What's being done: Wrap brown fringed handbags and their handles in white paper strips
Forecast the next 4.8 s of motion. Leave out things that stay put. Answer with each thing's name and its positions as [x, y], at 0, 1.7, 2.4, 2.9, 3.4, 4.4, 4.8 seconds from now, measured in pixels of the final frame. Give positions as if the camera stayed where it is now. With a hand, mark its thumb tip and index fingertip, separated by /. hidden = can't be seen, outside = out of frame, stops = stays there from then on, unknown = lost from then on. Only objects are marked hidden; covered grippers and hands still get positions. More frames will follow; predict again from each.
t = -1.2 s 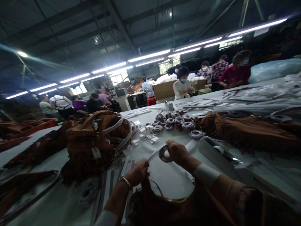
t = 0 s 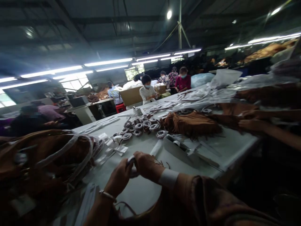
brown fringed handbag: [158, 213] [177, 196] [177, 195] [177, 198] outside outside outside
coiled strap wrapped in white paper: [133, 167] [133, 170] [134, 171] [132, 172] [134, 173] [135, 175] [134, 177]
flat brown cardboard strip: hidden [207, 147] [206, 141] [201, 133] [143, 179] [131, 170] [130, 170]
left hand: [133, 162]/[132, 165] [132, 164]/[129, 169] [132, 164]/[130, 167] [131, 165]/[129, 170] [131, 168]/[130, 171] [128, 166]/[132, 174] [130, 167]/[132, 174]
right hand: [136, 161]/[136, 160] [214, 147]/[217, 150] [213, 144]/[211, 145] [205, 139]/[204, 142] [142, 187]/[146, 189] [133, 181]/[137, 179] [130, 187]/[131, 179]

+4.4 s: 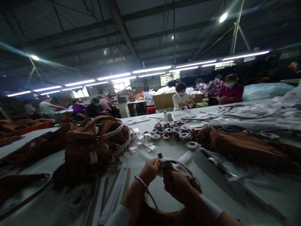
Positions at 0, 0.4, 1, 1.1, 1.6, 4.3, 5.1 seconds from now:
brown fringed handbag: [169, 217] [168, 221] [172, 220] [172, 221] [173, 224] outside outside
coiled strap wrapped in white paper: [166, 168] [165, 170] [167, 175] [166, 175] [168, 175] [171, 171] [173, 171]
flat brown cardboard strip: [163, 163] [161, 163] [163, 163] [162, 164] [164, 167] [168, 168] [169, 168]
left hand: [162, 158]/[162, 167] [162, 160]/[162, 167] [165, 167]/[164, 173] [166, 169]/[164, 175] [166, 174]/[167, 177] [166, 171]/[167, 176] [166, 171]/[167, 176]
right hand: [164, 172]/[167, 173] [161, 176]/[162, 171] [164, 165]/[163, 168] [164, 167]/[163, 169] [166, 168]/[165, 170] [167, 170]/[168, 176] [166, 168]/[170, 176]

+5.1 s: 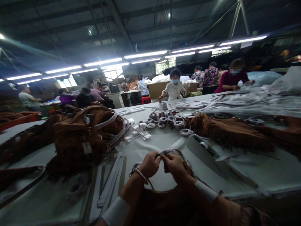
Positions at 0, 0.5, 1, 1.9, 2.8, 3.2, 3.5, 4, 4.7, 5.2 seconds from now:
brown fringed handbag: [165, 205] [163, 204] [166, 199] [182, 200] outside [168, 191] [165, 190] [166, 186] [172, 184] [168, 178]
coiled strap wrapped in white paper: [166, 156] [166, 156] [160, 157] [152, 160] [157, 163] [156, 142] [159, 147] stops
flat brown cardboard strip: [163, 154] [163, 153] [164, 151] [217, 158] hidden hidden hidden hidden hidden hidden
left hand: [161, 157]/[161, 162] [160, 156]/[162, 159] [163, 154]/[163, 159] [150, 155]/[148, 153] [137, 199]/[137, 198] [131, 168]/[131, 165] [140, 184]/[138, 173] [137, 197]/[132, 188] [170, 161]/[168, 160] [185, 157]/[181, 153]
right hand: [160, 154]/[164, 161] [162, 155]/[162, 158] [163, 156]/[163, 158] [213, 160]/[219, 157] [196, 198]/[193, 190] [193, 168]/[192, 157] [185, 197]/[178, 184] [192, 211]/[185, 193] [166, 206]/[170, 206] [160, 205]/[167, 207]

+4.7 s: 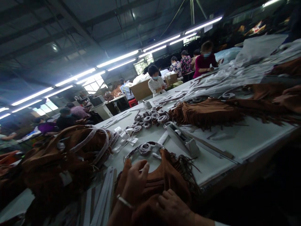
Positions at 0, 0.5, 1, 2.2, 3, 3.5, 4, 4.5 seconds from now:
brown fringed handbag: [155, 187] [155, 180] [154, 187] [157, 203] [148, 204] [152, 202] [153, 200] [149, 192]
left hand: [148, 164]/[148, 164] [167, 153]/[165, 150] [165, 151]/[163, 148] outside/[148, 213] outside/[145, 221] [138, 211]/[137, 219] [138, 200]/[135, 212] [186, 195]/[175, 196]
right hand: [155, 210]/[158, 210] [151, 212]/[158, 211] [157, 217]/[155, 209] [179, 178]/[177, 176] [170, 209]/[164, 193] [173, 195]/[176, 196] [178, 176]/[185, 185] [184, 171]/[182, 169]

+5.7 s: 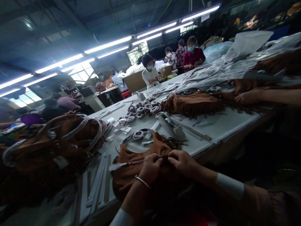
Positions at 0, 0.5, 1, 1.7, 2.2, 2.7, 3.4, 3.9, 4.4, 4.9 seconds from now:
left hand: [162, 160]/[164, 163] [163, 162]/[166, 165] [157, 153]/[161, 145] [160, 149]/[160, 149] [159, 150]/[159, 142] [163, 153]/[167, 144] [165, 149]/[167, 148] [179, 175]/[171, 170] [173, 171]/[173, 174] [156, 138]/[154, 138]
right hand: [168, 157]/[169, 161] [161, 160]/[164, 161] [164, 161]/[166, 159] [164, 159]/[167, 155] [167, 159]/[165, 157] [165, 158]/[167, 156] [170, 161]/[170, 159] [167, 156]/[170, 159] [165, 150]/[169, 147] [170, 150]/[169, 149]

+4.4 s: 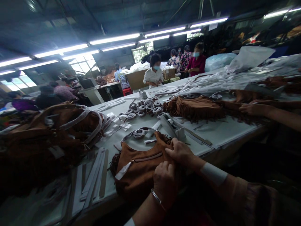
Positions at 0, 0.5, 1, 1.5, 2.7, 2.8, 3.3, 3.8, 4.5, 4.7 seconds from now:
brown fringed handbag: [143, 166] [148, 164] [150, 161] [153, 161] [142, 169] [142, 168] [142, 172] [143, 168] [147, 167] [146, 168]
left hand: [175, 171]/[175, 174] [159, 137]/[157, 137] [160, 131]/[159, 129] [162, 138]/[162, 139] [122, 178]/[122, 177] [121, 178]/[122, 176] [121, 177]/[119, 180] [120, 177]/[120, 178] stops

